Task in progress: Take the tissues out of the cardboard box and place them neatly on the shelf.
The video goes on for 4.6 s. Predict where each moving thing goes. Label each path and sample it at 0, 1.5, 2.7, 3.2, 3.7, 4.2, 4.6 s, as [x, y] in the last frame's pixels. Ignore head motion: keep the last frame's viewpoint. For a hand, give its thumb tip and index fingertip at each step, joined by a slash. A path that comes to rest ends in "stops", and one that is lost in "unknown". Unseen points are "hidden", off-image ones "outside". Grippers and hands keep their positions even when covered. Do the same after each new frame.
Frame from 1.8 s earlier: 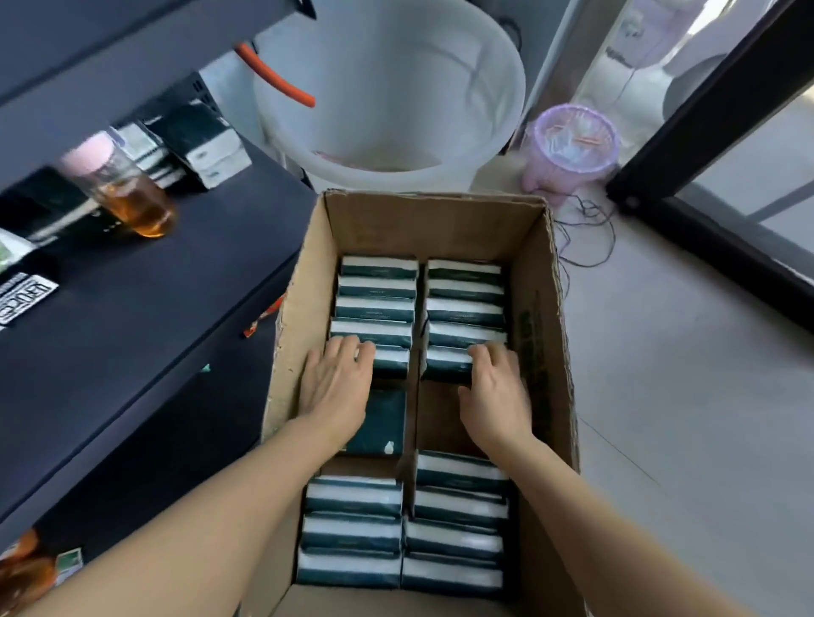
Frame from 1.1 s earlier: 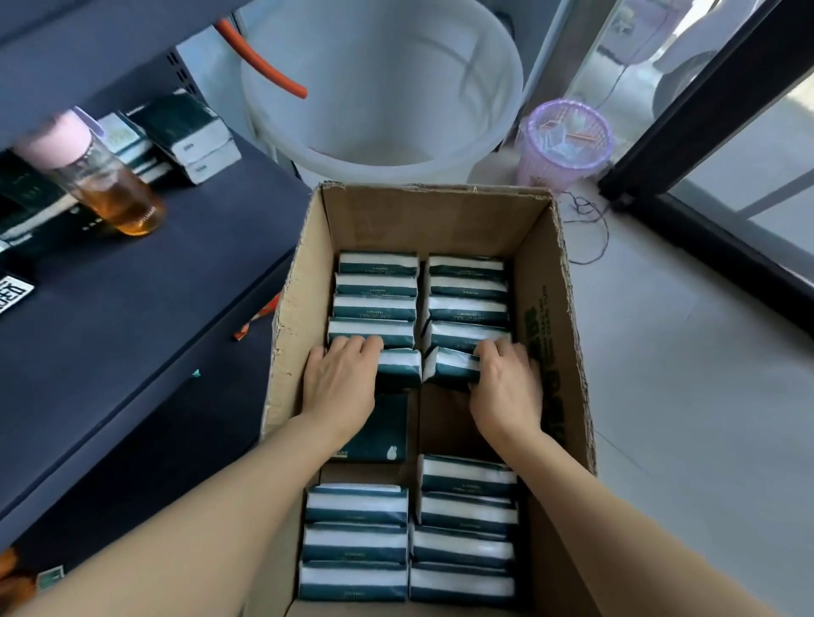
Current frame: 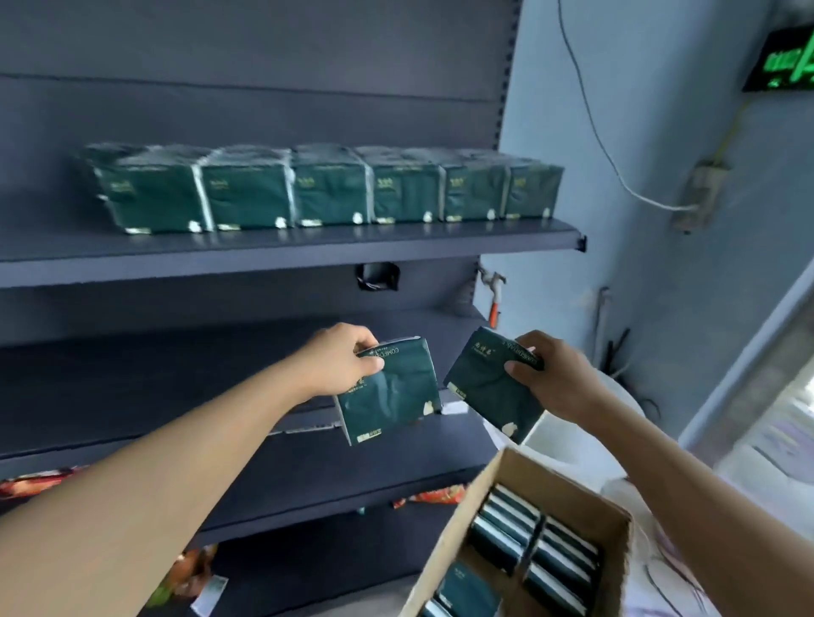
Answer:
green tissue pack: [389, 389] outside [92, 186] [144, 200] [137, 197] [85, 181] [85, 181]
green tissue pack: [493, 384] [55, 121] [81, 133] [81, 133] [81, 133] hidden hidden
left hand: [383, 361]/[381, 361] outside [63, 154]/[63, 147] [117, 183]/[104, 144] [106, 180]/[86, 140] [26, 137]/[29, 115] [97, 262]/[112, 245]
right hand: [509, 360]/[510, 348] [54, 95]/[69, 90] [127, 99]/[136, 86] [162, 124]/[173, 111] [165, 128]/[176, 110] [119, 125]/[141, 103] [192, 286]/[217, 260]

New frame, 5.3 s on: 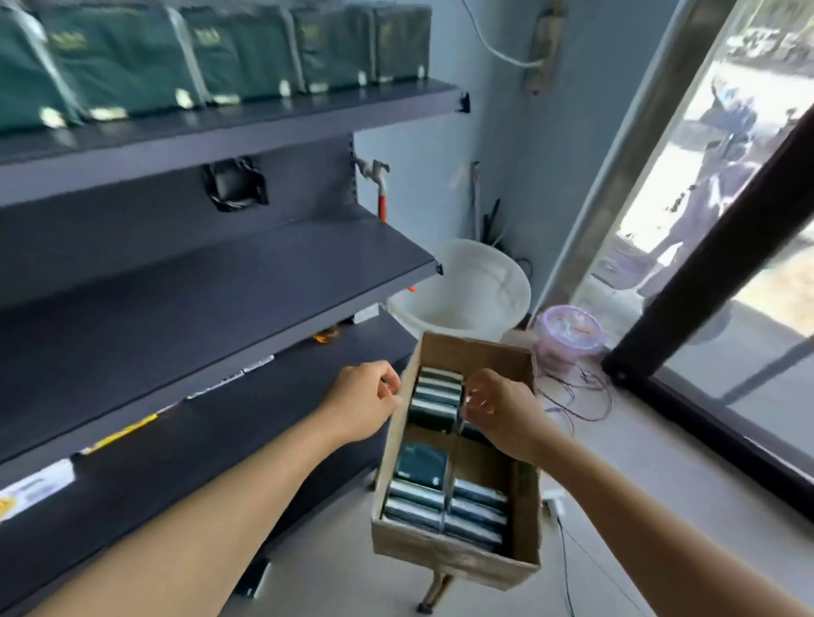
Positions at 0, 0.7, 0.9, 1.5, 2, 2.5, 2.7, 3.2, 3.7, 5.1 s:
green tissue pack: [432, 415] [432, 415] [436, 411] [437, 419] [433, 377] [321, 303] [180, 282] outside hidden outside
green tissue pack: hidden [486, 413] [481, 418] [477, 419] [490, 369] [416, 271] [324, 231] outside outside outside
left hand: [396, 395]/[398, 388] [441, 424]/[441, 402] [437, 417]/[437, 392] [431, 412]/[437, 400] [426, 358]/[427, 352] [295, 272]/[301, 271] [131, 238]/[143, 235] outside unknown
right hand: [463, 407]/[466, 386] [493, 427]/[496, 414] [483, 431]/[488, 411] [486, 425]/[487, 410] [497, 355]/[500, 344] [429, 244]/[427, 229] [333, 195]/[332, 176] outside outside outside

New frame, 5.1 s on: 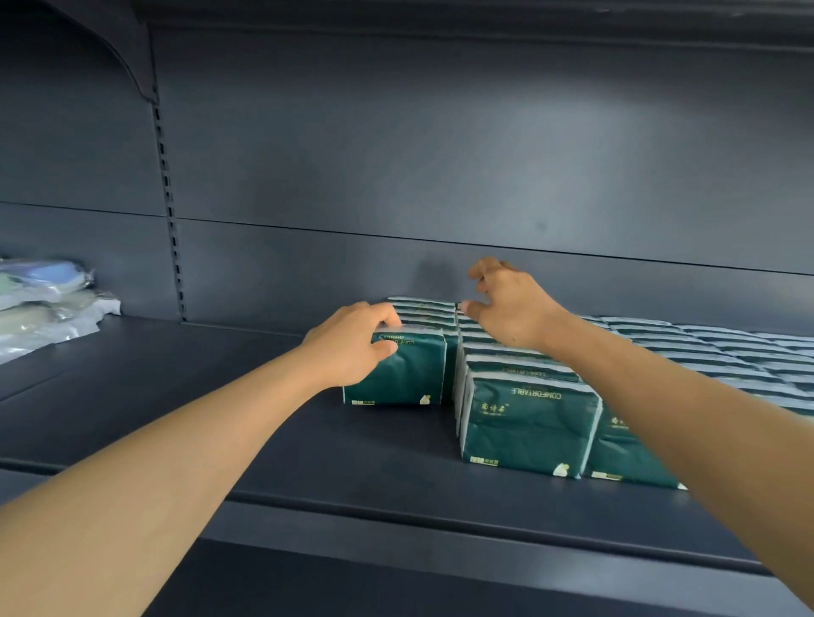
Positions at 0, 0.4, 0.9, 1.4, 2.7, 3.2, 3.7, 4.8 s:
green tissue pack: [396, 368] [418, 376] [417, 375] [400, 374] stops
left hand: [394, 339]/[398, 329] [396, 371]/[403, 324] [403, 368]/[399, 314] [462, 434]/[460, 371] outside outside outside outside
right hand: [462, 299]/[469, 269] [486, 320]/[493, 289] [508, 323]/[520, 289] [631, 456]/[648, 390] unknown

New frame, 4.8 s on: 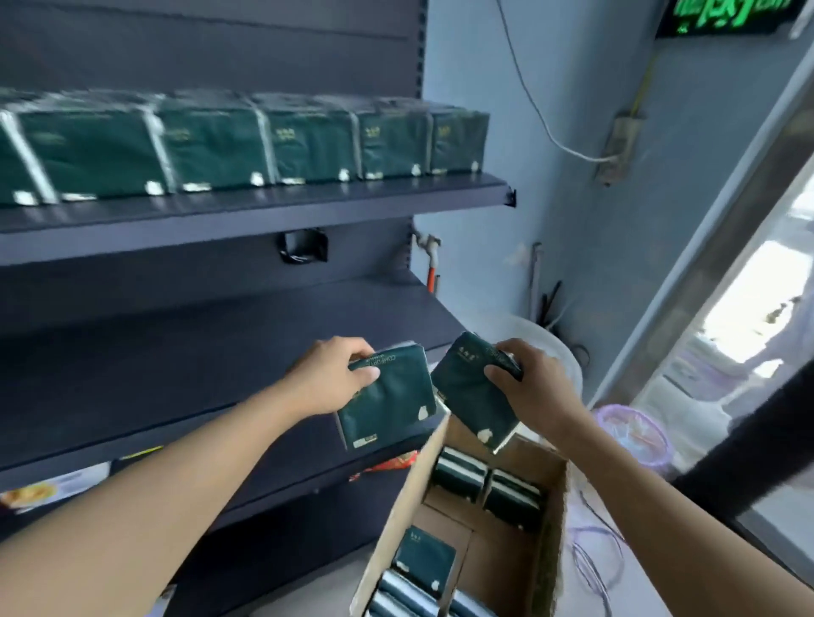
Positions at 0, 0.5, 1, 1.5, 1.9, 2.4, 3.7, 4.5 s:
green tissue pack: [387, 396] [49, 367] outside outside outside outside outside outside
green tissue pack: [478, 391] [247, 295] outside outside outside outside outside hidden
left hand: [376, 367]/[380, 368] [11, 324]/[21, 327] outside outside outside outside outside [21, 373]/[47, 333]
right hand: [488, 363]/[490, 349] [248, 247]/[259, 222] outside outside outside outside outside [126, 383]/[172, 326]

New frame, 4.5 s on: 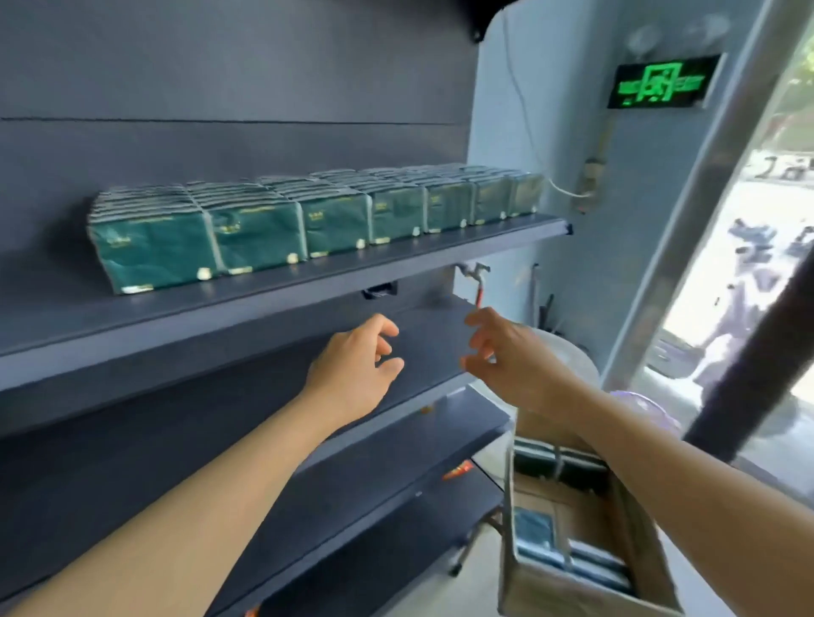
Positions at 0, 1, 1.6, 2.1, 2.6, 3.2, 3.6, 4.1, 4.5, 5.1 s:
green tissue pack: [534, 528] [534, 528] [531, 531] [534, 532] [545, 464] [457, 379] [250, 394] outside outside outside
green tissue pack: [598, 555] [598, 555] [582, 553] [580, 546] [605, 477] [539, 369] [402, 344] [113, 262] outside [5, 165]
left hand: [399, 357]/[398, 332] [555, 514]/[549, 499] [526, 527]/[528, 501] [532, 524]/[533, 508] [539, 445]/[538, 438] [445, 361]/[444, 355] [217, 365]/[229, 362] outside outside outside
right hand: [458, 355]/[464, 320] [604, 524]/[600, 511] [593, 556]/[583, 534] [587, 545]/[583, 530] [603, 464]/[600, 452] [533, 351]/[531, 342] [395, 316]/[394, 303] [106, 221]/[122, 192] outside outside

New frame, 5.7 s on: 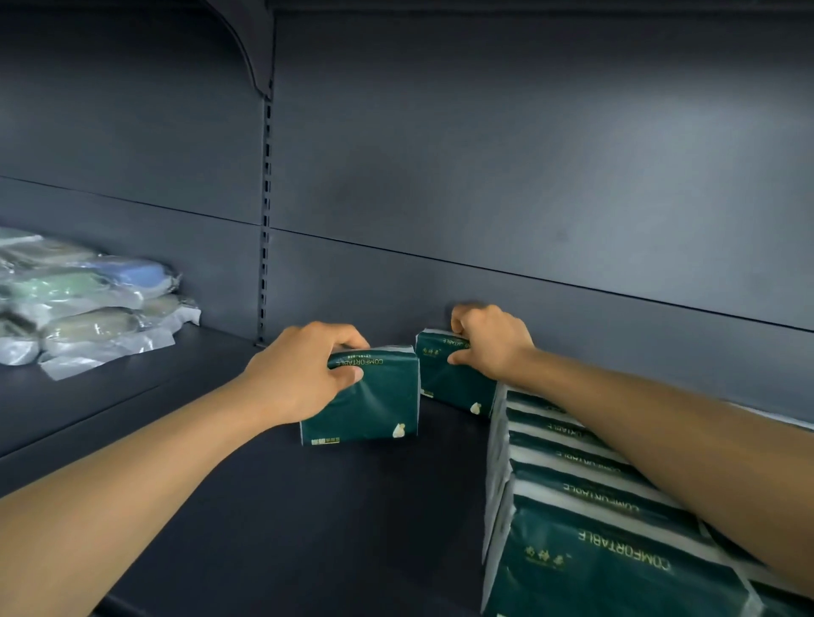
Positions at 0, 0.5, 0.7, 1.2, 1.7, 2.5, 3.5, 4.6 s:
green tissue pack: [361, 396] [357, 395] [368, 394] [454, 376] [459, 385] [447, 391] [447, 391] hidden
green tissue pack: [455, 371] [456, 372] [459, 373] [468, 343] [468, 343] [468, 343] hidden hidden
left hand: [362, 368]/[373, 360] [358, 367]/[371, 357] [369, 368]/[381, 359] [447, 348]/[457, 339] [429, 380]/[431, 327] [428, 345]/[424, 299] unknown
right hand: [447, 355]/[462, 332] [479, 357]/[483, 340] [479, 359]/[487, 340] [525, 319]/[531, 300] [540, 346]/[544, 319] [587, 350]/[597, 303] unknown

